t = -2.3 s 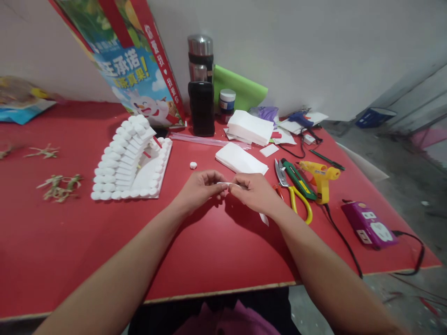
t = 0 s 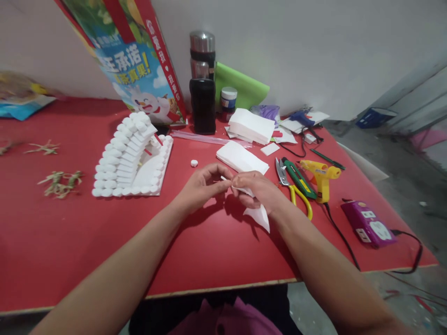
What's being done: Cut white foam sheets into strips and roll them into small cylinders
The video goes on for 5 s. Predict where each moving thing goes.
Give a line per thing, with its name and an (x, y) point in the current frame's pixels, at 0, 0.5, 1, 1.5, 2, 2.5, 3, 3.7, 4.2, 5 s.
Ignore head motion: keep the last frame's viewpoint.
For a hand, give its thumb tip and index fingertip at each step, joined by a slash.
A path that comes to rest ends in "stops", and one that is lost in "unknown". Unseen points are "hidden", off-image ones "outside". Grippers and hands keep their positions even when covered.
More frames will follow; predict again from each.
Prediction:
white paper-like strip: (250, 201) (229, 186) (228, 185) (227, 183) (229, 176) (226, 181) (228, 179) (243, 208) (241, 203) (246, 205)
left hand: (233, 180)/(228, 180) (234, 187)/(227, 187) (233, 188)/(226, 187) (227, 185)/(226, 187) (224, 170)/(227, 176) (224, 181)/(226, 184) (228, 182)/(225, 185) (226, 178)/(226, 185) (224, 179)/(230, 184) (231, 176)/(231, 176)
right hand: (234, 185)/(237, 193) (233, 193)/(244, 198) (234, 188)/(241, 197) (232, 186)/(236, 195) (236, 181)/(235, 189) (231, 181)/(231, 190) (230, 181)/(231, 179) (226, 179)/(232, 184) (225, 175)/(233, 178) (227, 176)/(233, 179)

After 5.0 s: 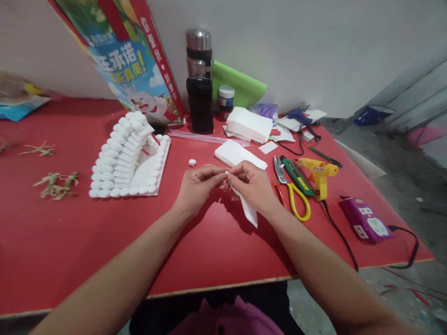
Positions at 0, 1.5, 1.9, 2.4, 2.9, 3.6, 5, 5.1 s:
right hand: (225, 175)/(231, 178) (223, 175)/(229, 178) (224, 175)/(230, 177) (227, 171)/(231, 176) (227, 176)/(231, 181) (234, 159)/(230, 176) (227, 176)/(226, 183) (226, 175)/(228, 183)

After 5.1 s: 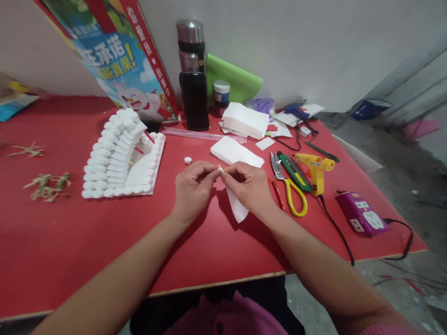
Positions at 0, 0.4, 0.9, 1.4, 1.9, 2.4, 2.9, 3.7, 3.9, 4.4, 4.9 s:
white paper-like strip: (235, 200) (235, 197) (243, 193) (241, 195) (242, 194) (242, 191) (237, 195) (232, 193) (237, 191) (240, 189) (236, 186)
left hand: (219, 171)/(221, 174) (220, 175)/(228, 170) (225, 174)/(228, 172) (227, 175)/(224, 177) (224, 174)/(221, 173) (224, 172)/(223, 172) (227, 174)/(222, 173) (221, 172)/(226, 171) (223, 174)/(228, 171) (228, 175)/(227, 173) (222, 171)/(222, 170)
right hand: (222, 173)/(223, 181) (224, 169)/(224, 176) (224, 173)/(224, 177) (226, 174)/(225, 179) (230, 159)/(217, 177) (223, 176)/(216, 169) (225, 178)/(228, 182) (221, 171)/(223, 176) (224, 169)/(227, 175) (223, 174)/(229, 177) (233, 158)/(228, 169)

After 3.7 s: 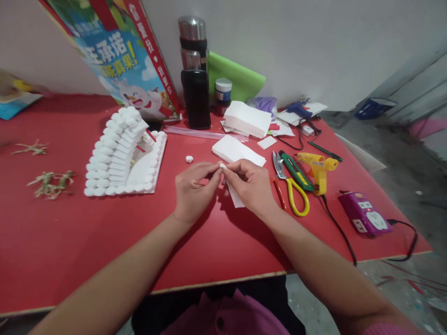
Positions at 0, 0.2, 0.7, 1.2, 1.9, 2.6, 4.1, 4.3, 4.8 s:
white paper-like strip: (233, 192) (238, 190) (241, 188) (237, 185) (234, 176) (234, 174) (233, 171) (232, 172) (232, 175)
right hand: (222, 170)/(224, 175) (226, 168)/(228, 174) (225, 172)/(230, 176) (234, 157)/(230, 168) (223, 171)/(219, 169) (227, 173)/(226, 178) (224, 172)/(226, 175) (226, 172)/(227, 175) (226, 175)/(225, 179)

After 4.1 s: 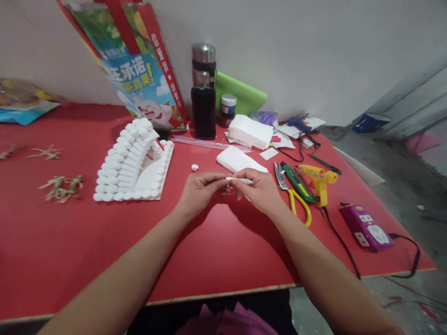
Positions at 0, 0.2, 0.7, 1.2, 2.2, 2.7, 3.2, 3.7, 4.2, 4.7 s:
white paper-like strip: (239, 181) (238, 182) (238, 184) (238, 185) (243, 192) (243, 193) (236, 180) (235, 185) stops
left hand: (233, 181)/(232, 180) (233, 182)/(232, 183) (232, 182)/(228, 185) (232, 187)/(231, 185) (232, 186)/(229, 181) (233, 185)/(230, 182) (234, 181)/(228, 179) (236, 185)/(227, 183) (236, 190)/(223, 184) (235, 190)/(229, 184)
right hand: (230, 181)/(232, 184) (232, 181)/(232, 184) (232, 184)/(231, 188) (233, 185)/(231, 190) (237, 170)/(226, 189) (233, 180)/(227, 187) (228, 180)/(230, 186) (234, 187)/(233, 196) (232, 186)/(230, 195) (230, 186)/(232, 196)

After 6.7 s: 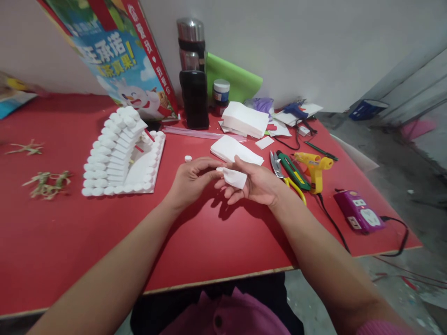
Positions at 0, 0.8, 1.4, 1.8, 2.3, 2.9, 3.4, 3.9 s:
white paper-like strip: (233, 177) (225, 171) (222, 169) (222, 174) (221, 172) (223, 169) (229, 172) (222, 167)
left hand: (223, 172)/(225, 168) (225, 170)/(224, 169) (226, 171)/(222, 169) (228, 180)/(218, 175) (230, 179)/(224, 174) (226, 171)/(226, 168) stops
right hand: (234, 154)/(219, 171) (224, 173)/(218, 176) (228, 174)/(225, 179) (227, 176)/(226, 182) (225, 174)/(224, 180) (226, 170)/(225, 176) (230, 159)/(220, 166) (224, 170)/(218, 171)

